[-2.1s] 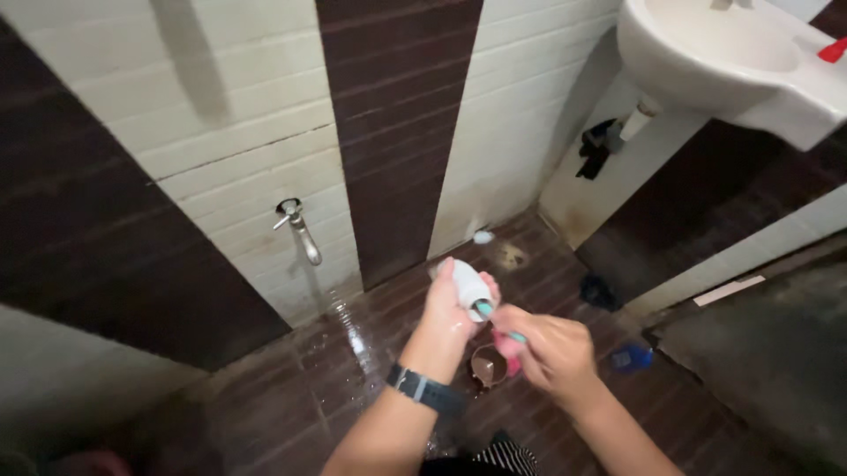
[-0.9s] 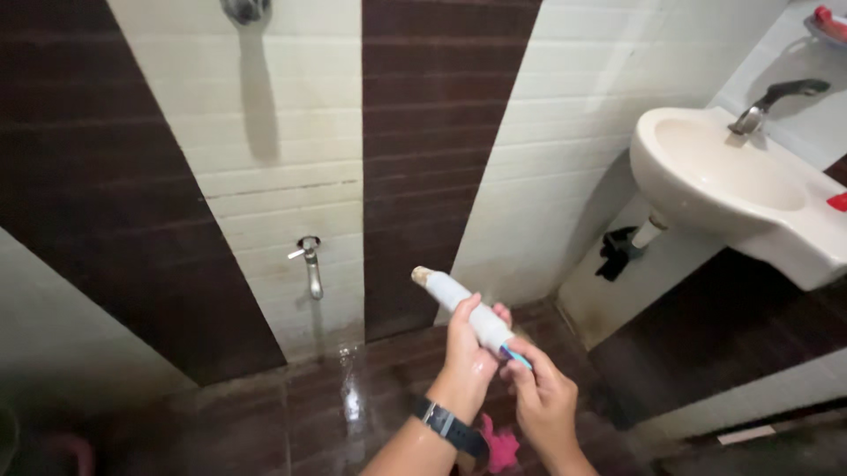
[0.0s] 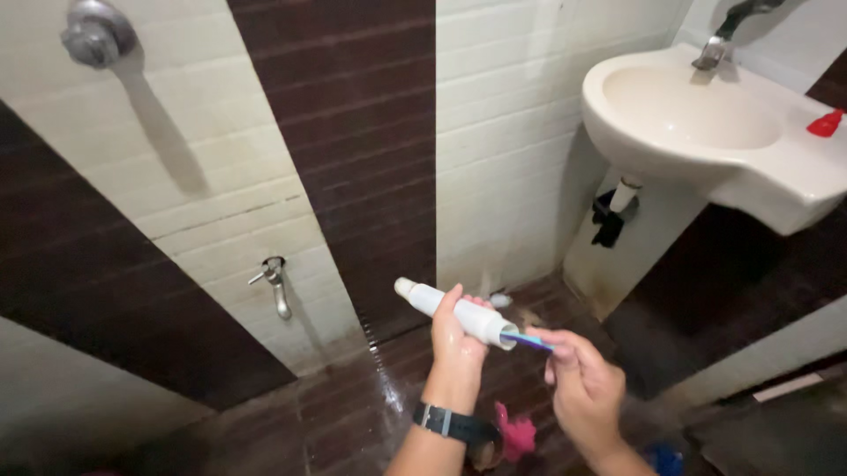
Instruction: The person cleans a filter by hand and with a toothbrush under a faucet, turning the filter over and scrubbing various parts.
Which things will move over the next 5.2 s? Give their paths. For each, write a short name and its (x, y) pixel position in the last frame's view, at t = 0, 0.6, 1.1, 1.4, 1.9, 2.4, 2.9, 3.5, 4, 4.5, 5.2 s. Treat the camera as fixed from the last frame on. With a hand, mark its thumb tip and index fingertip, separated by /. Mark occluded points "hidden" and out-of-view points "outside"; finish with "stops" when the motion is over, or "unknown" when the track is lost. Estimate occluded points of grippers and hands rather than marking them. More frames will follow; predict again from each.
white corrugated plastic tube: (458, 313) (470, 307) (459, 283) (454, 280) (449, 279) (461, 265) (446, 269) (428, 287) (412, 293) (379, 262) (354, 273)
teal and purple toothbrush: (513, 337) (535, 336) (536, 345) (526, 358) (524, 352) (538, 361) (511, 357) (484, 343) (463, 342) (442, 341) (426, 343)
left hand: (459, 285)/(461, 295) (477, 289)/(475, 294) (484, 275)/(460, 270) (482, 277)/(454, 270) (476, 275)/(460, 271) (488, 283)/(467, 254) (477, 270)/(462, 264) (445, 270)/(439, 276) (431, 273)/(426, 280) (387, 259)/(399, 260) (378, 272)/(373, 265)
right hand: (560, 344)/(541, 336) (553, 333)/(535, 331) (540, 352)/(538, 340) (533, 381)/(530, 359) (564, 392)/(545, 369) (568, 384)/(537, 373) (525, 386)/(515, 357) (510, 380)/(497, 353) (460, 378)/(460, 368) (454, 362)/(443, 342) (442, 359)/(428, 346)

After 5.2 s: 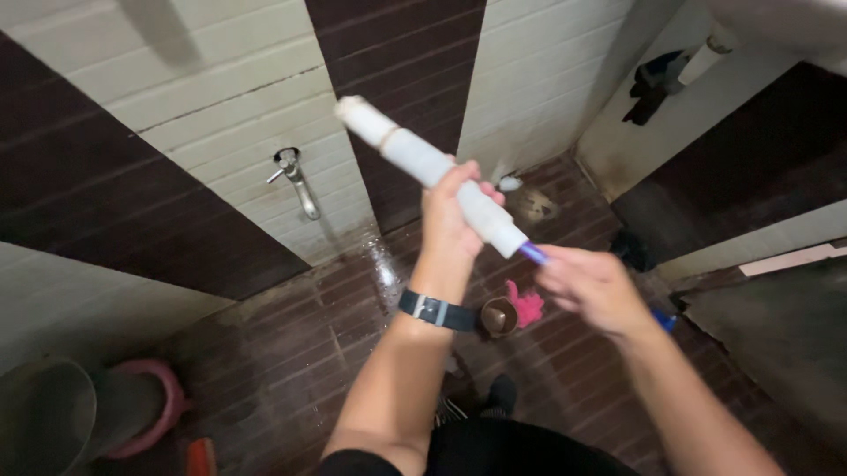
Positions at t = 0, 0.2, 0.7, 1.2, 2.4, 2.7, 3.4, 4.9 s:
white corrugated plastic tube: (435, 171) (469, 165) (478, 164) (468, 208) (472, 214) (464, 215) (484, 215) (493, 217)
teal and purple toothbrush: (528, 249) (533, 254) (545, 267) (544, 257) (599, 249) (592, 258) (552, 252) (581, 254)
left hand: (471, 168)/(456, 160) (498, 170)/(485, 152) (512, 172)/(496, 150) (469, 173)/(485, 193) (457, 184)/(474, 194) (455, 190)/(477, 200) (466, 205)/(489, 197) (474, 183)/(490, 191)
right hand: (552, 266)/(530, 251) (535, 259)/(526, 271) (559, 282)/(542, 266) (578, 292)/(565, 270) (664, 266)/(659, 250) (642, 284)/(635, 258) (568, 285)/(575, 258) (622, 271)/(611, 260)

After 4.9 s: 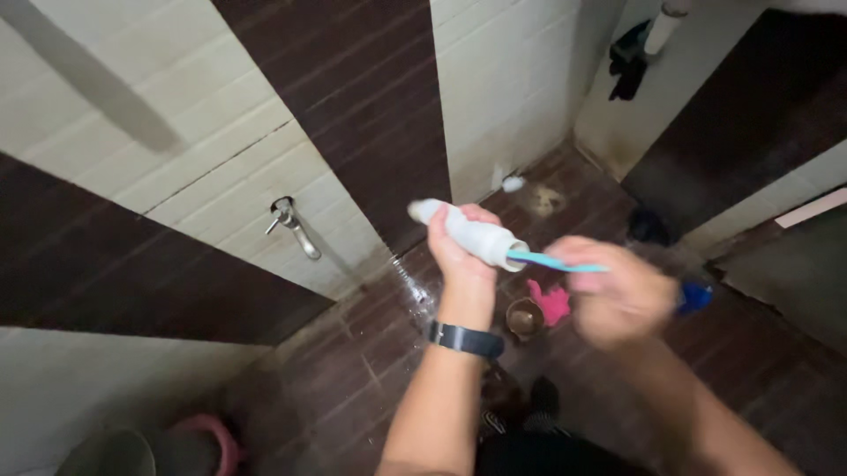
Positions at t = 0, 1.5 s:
right hand: (583, 268)/(566, 260) (557, 265)/(550, 249)

